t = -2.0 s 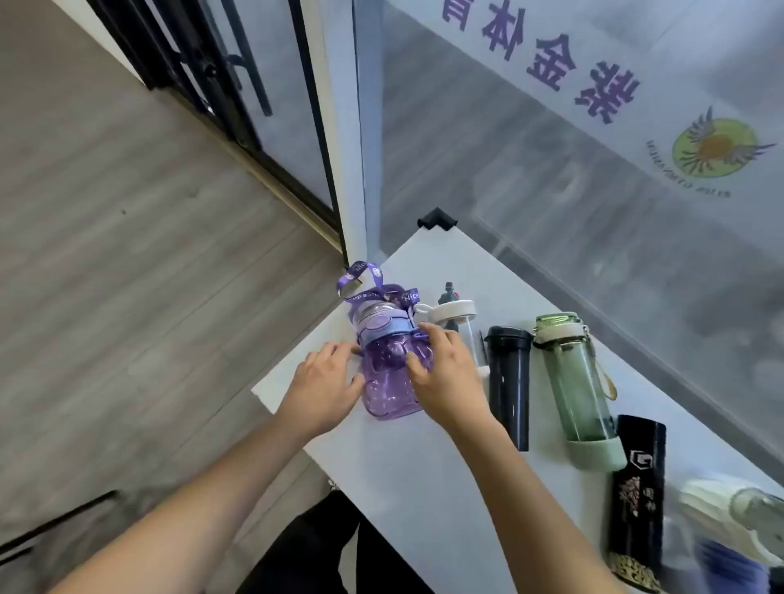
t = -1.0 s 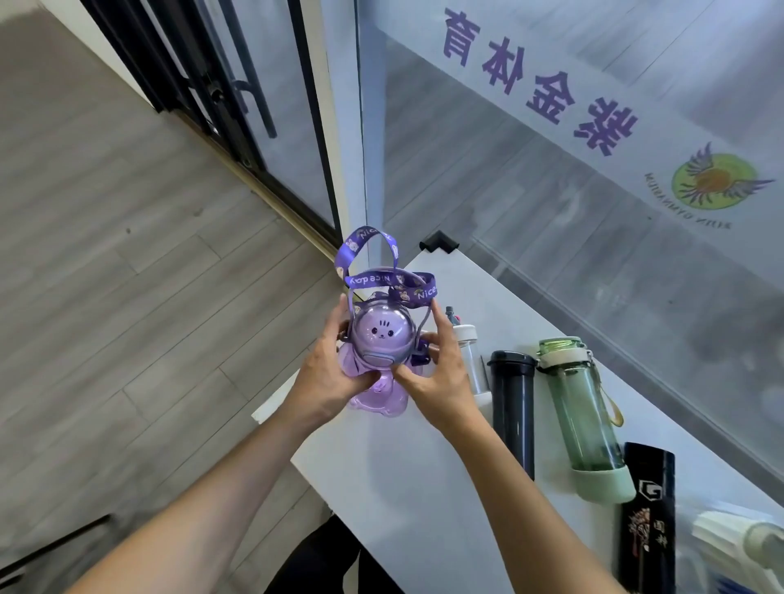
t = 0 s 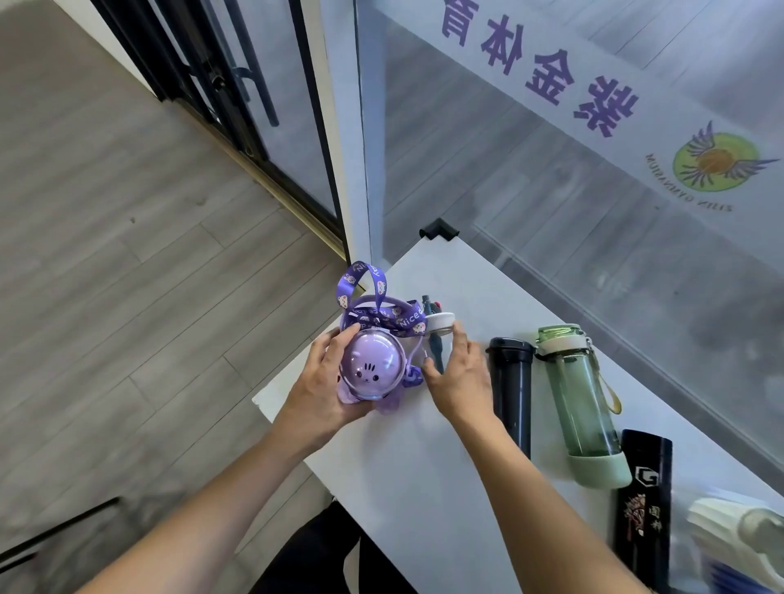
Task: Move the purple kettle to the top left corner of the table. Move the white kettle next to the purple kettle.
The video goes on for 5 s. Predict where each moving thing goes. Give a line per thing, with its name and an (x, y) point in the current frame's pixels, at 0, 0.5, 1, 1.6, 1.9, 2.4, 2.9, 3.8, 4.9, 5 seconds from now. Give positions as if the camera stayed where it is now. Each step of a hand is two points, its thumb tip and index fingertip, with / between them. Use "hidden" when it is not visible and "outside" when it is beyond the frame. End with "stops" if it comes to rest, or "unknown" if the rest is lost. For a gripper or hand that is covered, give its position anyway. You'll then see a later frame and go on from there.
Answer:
large purple bottle with strap: (372, 366) (394, 327) (427, 285) (451, 252) stops
clear bottle with white lid: (439, 345) (460, 384) (459, 386) (459, 386) (459, 386) (459, 386) (465, 392) (471, 407) (468, 383) (473, 370)
green translucent bottle: (582, 407) (582, 407) (582, 407) (582, 407) (582, 407) (582, 407) (582, 407) (563, 422) (579, 473) (579, 473)
black cup with wrist strap: (511, 399) (511, 399) (511, 399) (511, 399) (511, 399) (511, 399) (510, 408) (497, 453) stops
left hand: (387, 404)/(360, 326) (401, 359)/(386, 286) (430, 311)/(426, 243) (450, 273)/(453, 208) (452, 268)/(459, 203) (434, 284)/(426, 220) (461, 403)/(455, 346) (466, 413)/(451, 353) (461, 424)/(449, 353) (458, 414)/(445, 345)
right hand: (427, 359)/(459, 324) (452, 391)/(497, 368) (437, 291)/(461, 262) (458, 253)/(480, 240) (461, 247)/(482, 238) (492, 288)/(517, 269) (497, 401)/(540, 362) (543, 429)/(593, 412) (460, 364)/(483, 351) (469, 357)/(499, 336)

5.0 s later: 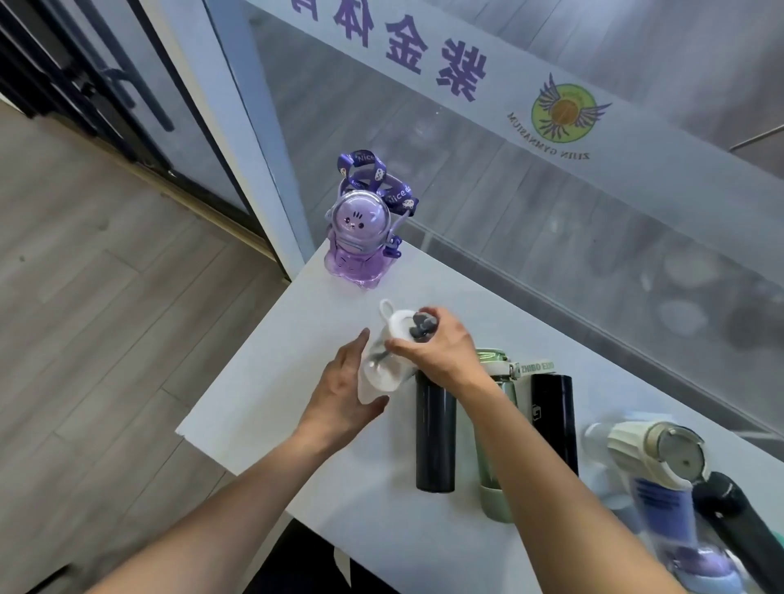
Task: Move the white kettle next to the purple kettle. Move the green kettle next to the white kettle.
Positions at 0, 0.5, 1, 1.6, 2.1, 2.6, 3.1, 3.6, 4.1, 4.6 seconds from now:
clear bottle with white lid: (392, 353) (431, 282) (436, 276) stops
green translucent bottle: (497, 429) (497, 429) (497, 429) (506, 432) (534, 373) (554, 304) (541, 305) (539, 302) (527, 311) (528, 311)
black cup with wrist strap: (435, 427) (435, 427) (435, 427) (435, 427) (435, 427) (435, 427) (424, 448) (405, 469) stops
left hand: (387, 398)/(365, 333) (361, 384)/(363, 350) (361, 380)/(366, 353) (426, 340)/(436, 297) (429, 328)/(440, 278) (446, 364)/(454, 326) (439, 446)/(450, 404) (419, 464)/(438, 427) (413, 461)/(438, 420) (416, 460)/(439, 420)
right hand: (386, 341)/(415, 313) (419, 294)/(446, 254) (419, 285)/(450, 249) (469, 368)/(500, 350) (508, 328)/(548, 302) (527, 292)/(584, 259) (518, 299)/(575, 272) (520, 295)/(583, 271) (510, 305)/(570, 280) (516, 307)/(576, 284)

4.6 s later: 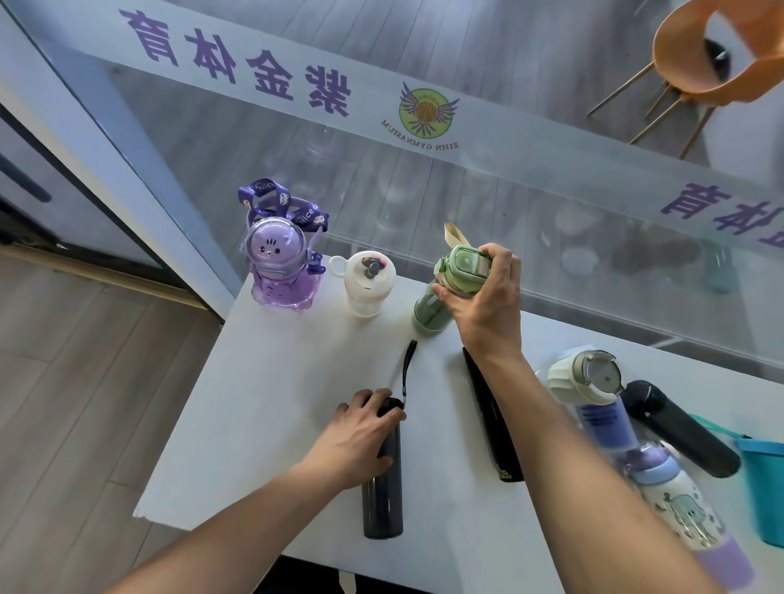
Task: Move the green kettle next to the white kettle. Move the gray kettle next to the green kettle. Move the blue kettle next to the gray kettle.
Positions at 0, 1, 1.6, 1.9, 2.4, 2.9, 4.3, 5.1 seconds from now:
gray-beige cup with metallic lid: (584, 376) (584, 376) (589, 372) (549, 333) (515, 309) stops
blue bottle with pale lid: (605, 421) (605, 421) (605, 421) (605, 421) (605, 421) (615, 395) (592, 330) (587, 330)
glossy black thermos with gold print: (492, 415) (492, 415) (505, 410) (494, 433) (487, 442) stops
left hand: (389, 456)/(401, 411) (475, 413)/(479, 376) (533, 439)/(525, 403) (518, 464)/(512, 425) (506, 475)/(504, 434) (516, 464)/(511, 428) (523, 461)/(515, 431) (548, 451)/(546, 418)
right hand: (436, 288)/(479, 254) (552, 342)/(588, 298) (571, 387)/(593, 340) (535, 349)/(551, 303) (503, 328)/(524, 283) (594, 370)/(617, 337) (576, 344)/(608, 301) (628, 375)/(663, 336)

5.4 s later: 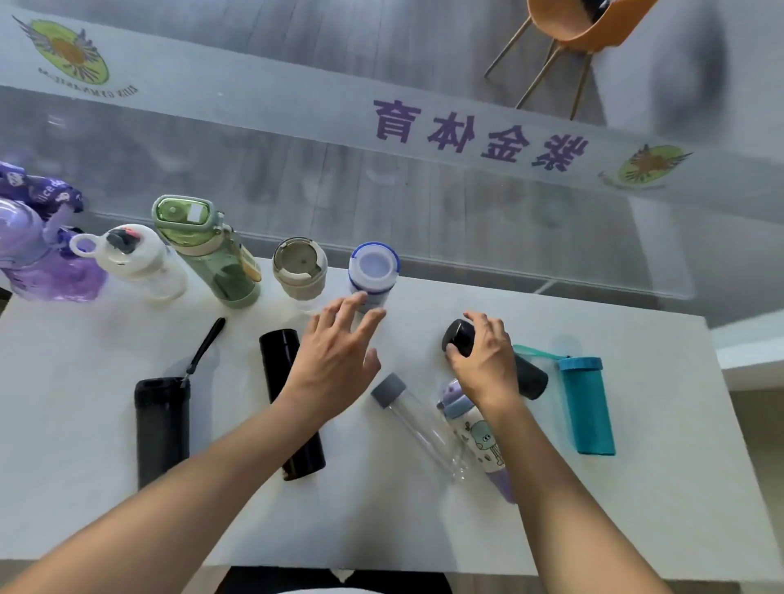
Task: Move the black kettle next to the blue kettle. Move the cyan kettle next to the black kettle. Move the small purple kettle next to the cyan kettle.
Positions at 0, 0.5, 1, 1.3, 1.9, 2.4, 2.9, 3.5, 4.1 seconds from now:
matte black flask with rounded cap: (496, 359) (488, 358) (449, 296) (442, 290) stops
cyan bottle with loop strap: (588, 405) (588, 405) (588, 405) (588, 405) (588, 405) (588, 405) (589, 399) (526, 300) (509, 294)
left hand: (368, 353)/(374, 314) (383, 327)/(375, 272) (381, 335)/(376, 277) (379, 335)/(376, 276) (390, 322)/(379, 271) (489, 374)/(489, 348) (507, 399)/(508, 376) (479, 382)/(468, 361) (437, 398)/(435, 376)
right hand: (451, 344)/(466, 314) (465, 363)/(474, 333) (441, 309)/(462, 274) (433, 305)/(456, 270) (445, 310)/(469, 267) (557, 352)/(564, 331) (566, 362)/(597, 362) (516, 315)/(543, 278) (499, 320)/(538, 279)

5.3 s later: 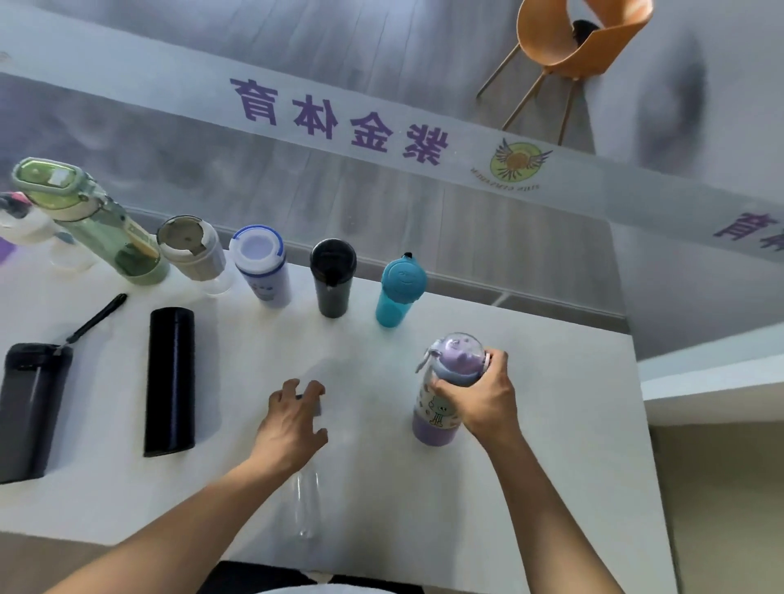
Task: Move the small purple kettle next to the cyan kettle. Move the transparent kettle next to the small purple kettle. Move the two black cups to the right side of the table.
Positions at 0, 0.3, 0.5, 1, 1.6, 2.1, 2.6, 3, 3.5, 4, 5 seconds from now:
small purple and white cartoon bottle: (447, 389) (469, 333) (468, 314) (463, 305) stops
transparent bottle with gray cap: (305, 465) (334, 462) (346, 457) (356, 429) (425, 390) (480, 381) (535, 320) (535, 316) (528, 320) stops
left hand: (323, 431)/(319, 395) (355, 433)/(345, 387) (362, 429)/(354, 384) (374, 417)/(369, 370) (436, 403)/(433, 347) (484, 411)/(490, 344) (478, 348)/(483, 299) (474, 353)/(477, 312) (448, 373)/(445, 336) (289, 434)/(283, 408) (21, 401)/outside
right hand: (427, 379)/(472, 356) (455, 340)/(491, 307) (455, 323)/(490, 291) (453, 315)/(490, 277) (414, 429)/(435, 377) (462, 401)/(483, 375) (508, 334)/(535, 318) (508, 332)/(530, 320) (480, 385)/(499, 364) (320, 429)/(326, 393) (133, 367)/(162, 334)

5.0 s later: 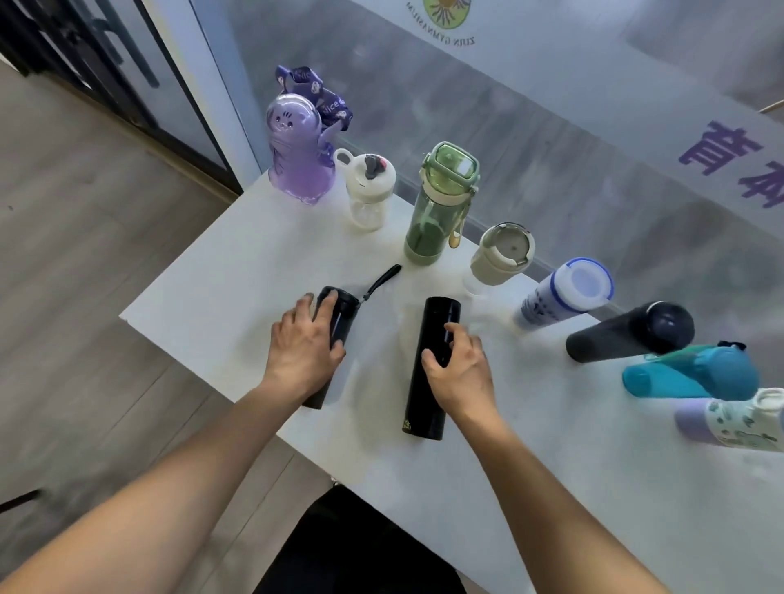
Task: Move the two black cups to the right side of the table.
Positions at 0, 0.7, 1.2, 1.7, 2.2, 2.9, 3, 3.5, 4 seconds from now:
black cup with wrist strap: (326, 347) (351, 352) (486, 389) (658, 527) outside outside outside outside outside
glossy black thermos with gold print: (432, 367) (447, 384) (582, 447) outside outside outside outside outside outside
left hand: (339, 343)/(328, 295) (376, 347)/(344, 295) (508, 432)/(501, 376) outside/(709, 536) outside outside outside outside outside
right hand: (429, 350)/(449, 325) (438, 351)/(469, 338) (557, 448)/(607, 434) outside outside outside outside outside outside

